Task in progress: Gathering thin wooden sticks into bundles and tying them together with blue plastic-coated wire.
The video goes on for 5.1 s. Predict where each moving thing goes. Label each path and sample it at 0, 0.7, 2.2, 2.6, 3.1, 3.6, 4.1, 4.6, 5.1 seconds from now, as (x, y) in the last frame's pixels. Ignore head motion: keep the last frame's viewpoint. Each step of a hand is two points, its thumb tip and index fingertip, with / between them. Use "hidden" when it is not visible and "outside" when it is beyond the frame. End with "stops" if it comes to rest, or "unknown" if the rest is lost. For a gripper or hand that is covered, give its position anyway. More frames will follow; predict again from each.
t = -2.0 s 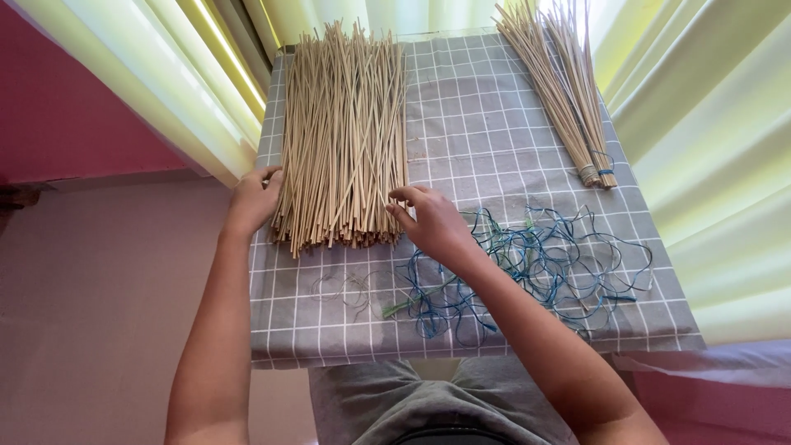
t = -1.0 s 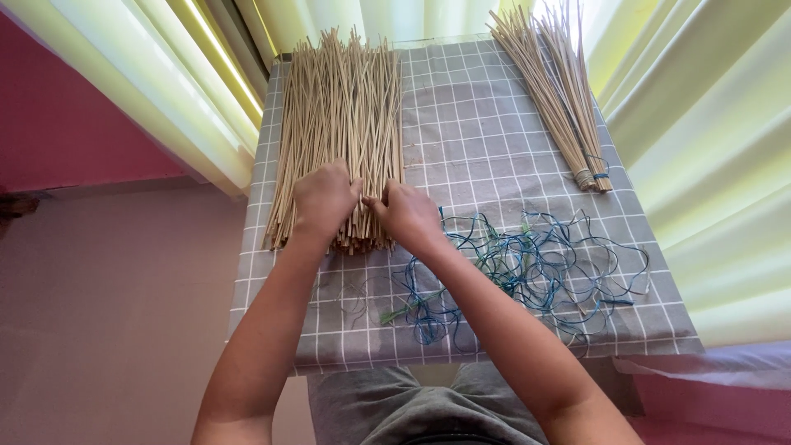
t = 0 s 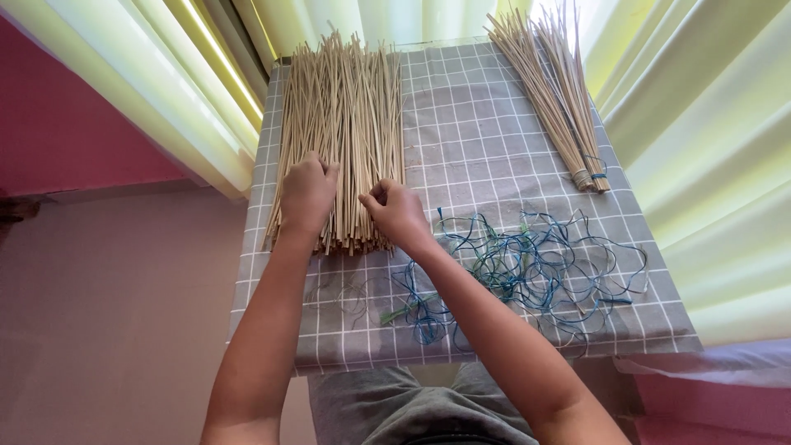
left hand: (336, 166)/(327, 176) (380, 176)/(397, 173) (389, 178)/(403, 168) (397, 181)/(399, 176) (393, 176)/(392, 174) (393, 176)/(392, 172) (397, 174)/(396, 171) (401, 181)/(401, 175) (446, 181)/(479, 152)
right hand: (363, 196)/(371, 200) (407, 200)/(408, 196) (404, 201)/(405, 190) (404, 204)/(403, 193) (390, 221)/(395, 218) (385, 258)/(388, 221) (387, 246)/(391, 226) (429, 240)/(427, 227) (505, 118)/(459, 140)

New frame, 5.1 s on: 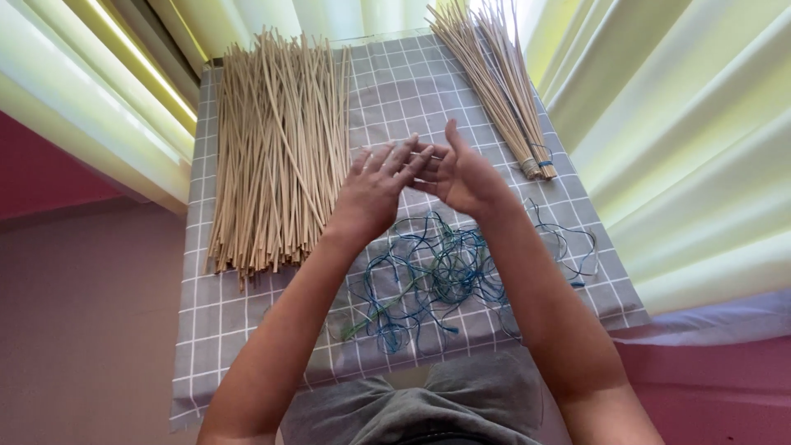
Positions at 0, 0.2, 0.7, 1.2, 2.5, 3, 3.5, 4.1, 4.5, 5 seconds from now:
bundle of thin wooden sticks: (489, 94) (486, 91) (490, 95) (496, 83) (326, 177) (315, 181) (172, 214) (144, 270) (127, 285) (140, 272)
pale tie wire: (529, 166) hidden hidden hidden (381, 345) (373, 335) (386, 291) (348, 266) (332, 275) (390, 288)
left hand: (396, 187)/(426, 156) (385, 190)/(387, 173) (409, 275)/(417, 268) (403, 283)/(414, 272) (375, 218)/(381, 252) (355, 211)/(364, 245) (281, 218)/(303, 238) (219, 233)/(255, 248) (205, 247)/(239, 262) (232, 245)/(278, 262)
right hand: (448, 119)/(404, 145) (490, 119)/(497, 126) (507, 142)/(529, 132) (521, 152)/(544, 149) (400, 339)/(385, 336) (396, 324)/(394, 316) (427, 284)/(414, 281) (426, 278)/(421, 276) (509, 232)/(495, 224) (369, 305)/(372, 267)

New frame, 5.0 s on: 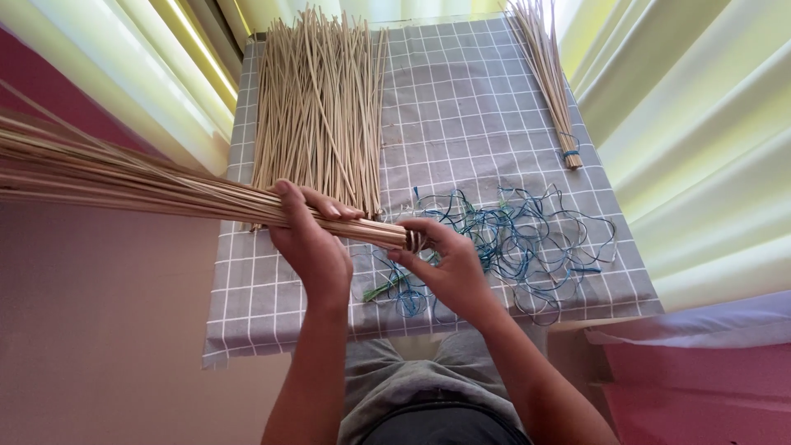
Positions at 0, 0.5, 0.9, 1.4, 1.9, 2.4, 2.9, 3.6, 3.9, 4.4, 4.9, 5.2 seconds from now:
bundle of thin wooden sticks: (204, 194) (175, 191) (202, 165) (338, 150) (357, 134) (313, 98) (308, 104) (311, 111) hidden hidden hidden hidden
pale tie wire: (414, 241) (402, 253) hidden hidden hidden hidden hidden hidden hidden hidden hidden hidden
left hand: (278, 185)/(316, 206) (238, 188)/(261, 203) (284, 190)/(301, 200) (401, 197)/(413, 213) (416, 180)/(393, 194) (329, 119)/(315, 139) (324, 121)/(307, 136) (352, 124)/(301, 118) (356, 120)/(309, 94) (344, 125)/(308, 105) (332, 131)/(316, 105) (327, 131)/(314, 108)
right hand: (392, 257)/(398, 223) (384, 255)/(379, 245) (427, 273)/(418, 235) (414, 265)/(397, 257) (402, 265)/(411, 256) (420, 267)/(416, 243) (422, 269)/(415, 247) (420, 270)/(411, 250) (415, 258)/(410, 240) (359, 138)/(378, 122) (323, 140)/(346, 125) (337, 144)/(348, 126)

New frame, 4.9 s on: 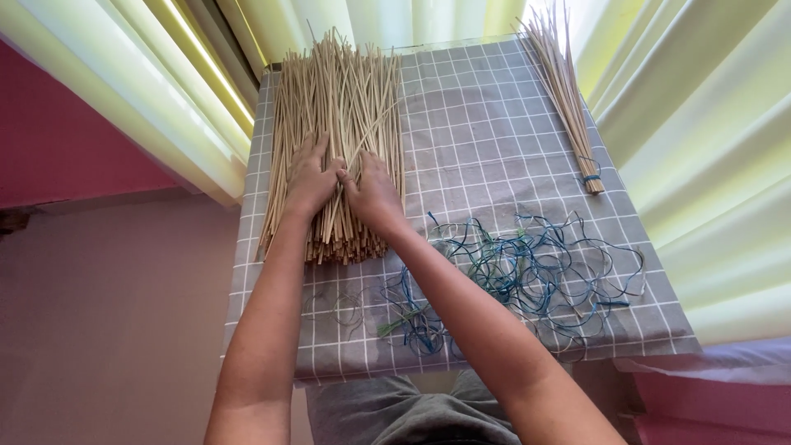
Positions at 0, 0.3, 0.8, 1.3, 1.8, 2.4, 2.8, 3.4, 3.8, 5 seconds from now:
bundle of thin wooden sticks: (569, 109) (569, 109) (569, 109) (569, 109) (569, 109) (567, 107) (570, 105) (495, 134) (396, 173) (195, 295)
blue tie wire: (591, 177) (591, 177) (591, 177) (591, 177) (591, 177) hidden hidden (545, 268) (476, 318) (367, 274)
left hand: (345, 161)/(329, 136) (340, 162)/(327, 138) (348, 152)/(332, 139) (341, 147)/(334, 137) (400, 161)/(390, 126) (404, 200)/(414, 189) (463, 261)/(477, 257) (472, 236)/(479, 204) (439, 231)/(447, 215) (244, 265)/(265, 271)
right hand: (336, 172)/(359, 155) (350, 175)/(360, 155) (367, 179)/(356, 159) (372, 179)/(360, 152) (397, 121)/(374, 128) (588, 127)/(595, 132) (576, 159)/(603, 158) (540, 216)/(522, 223) (463, 273)/(448, 267) (569, 251)/(551, 245)

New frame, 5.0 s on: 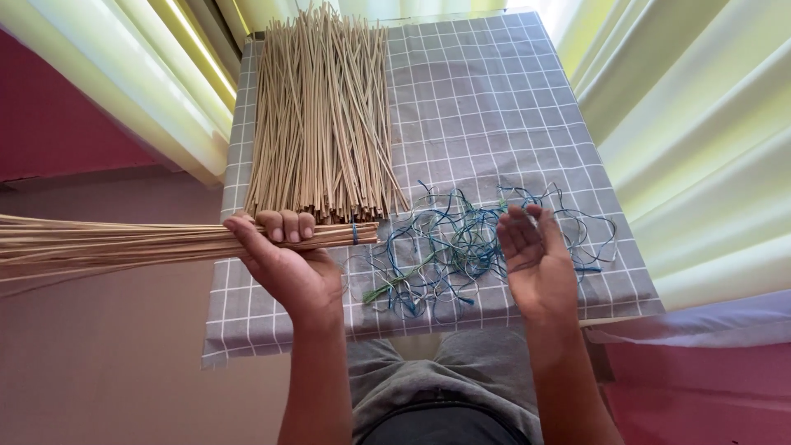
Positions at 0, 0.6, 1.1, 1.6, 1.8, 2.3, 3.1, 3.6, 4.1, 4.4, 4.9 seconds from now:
bundle of thin wooden sticks: (185, 242) (203, 230) (174, 243) (156, 250) (160, 248) (172, 235) (292, 159) (244, 176) (250, 168) stops
blue tie wire: (355, 232) (386, 245) (336, 241) (319, 262) (479, 238) (507, 237) (547, 233) hidden hidden hidden hidden
single thin wooden stick: (387, 167) (387, 167) (387, 167) (387, 167) (387, 167) (387, 167) (387, 167) (381, 157) (372, 140) (370, 141) (326, 121)
left hand: (233, 219)/(254, 227) (266, 218)/(285, 226) (208, 222)/(227, 232) (204, 232)/(220, 239) (203, 234)/(212, 234) (229, 231)/(237, 228) (347, 211)/(358, 225) (308, 222)/(323, 225) (322, 224)/(337, 229) stops
right hand: (547, 214)/(531, 209) (413, 264)/(400, 248) (501, 207)/(490, 205) (453, 242)/(450, 232) (481, 235)/(478, 228) (499, 244)/(504, 212) (549, 229)/(559, 223) (396, 242)/(389, 237) (384, 176)/(397, 179) (384, 176)/(391, 176) (356, 166)/(365, 172)

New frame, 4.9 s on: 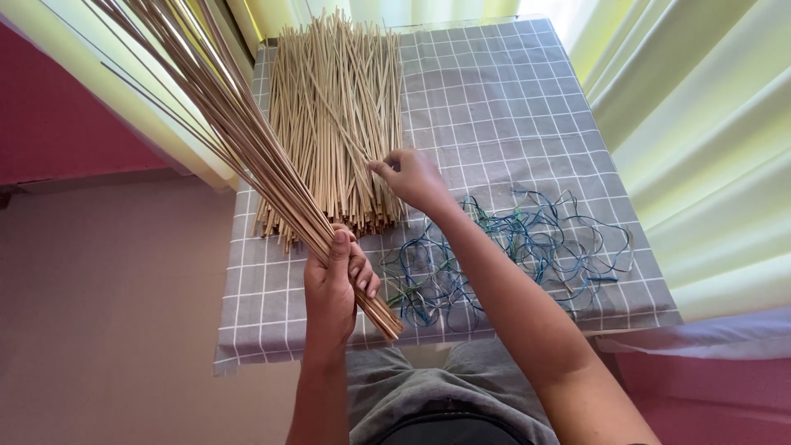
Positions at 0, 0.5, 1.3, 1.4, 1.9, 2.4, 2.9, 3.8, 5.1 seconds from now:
bundle of thin wooden sticks: (269, 173) (272, 175) (325, 119) (323, 98) (336, 110) hidden hidden hidden hidden
single thin wooden stick: (340, 126) (372, 139) (393, 151) (393, 151) (393, 151) (403, 140) (389, 160) (393, 175) hidden
left hand: (338, 234)/(352, 238) (340, 234)/(354, 238) (351, 138)/(356, 153) (362, 123)/(350, 141) (351, 140)/(322, 130) (383, 117)/(363, 93) (407, 150)/(389, 155) (414, 178)/(404, 172) (395, 176)/(392, 177)
right hand: (370, 171)/(378, 177) (432, 193)/(431, 189) (460, 209)/(465, 208) (457, 214)/(462, 212) (448, 219)/(453, 217) (449, 223)/(454, 221) (493, 228)/(496, 228) (455, 195)/(453, 182) (496, 196)/(490, 181)

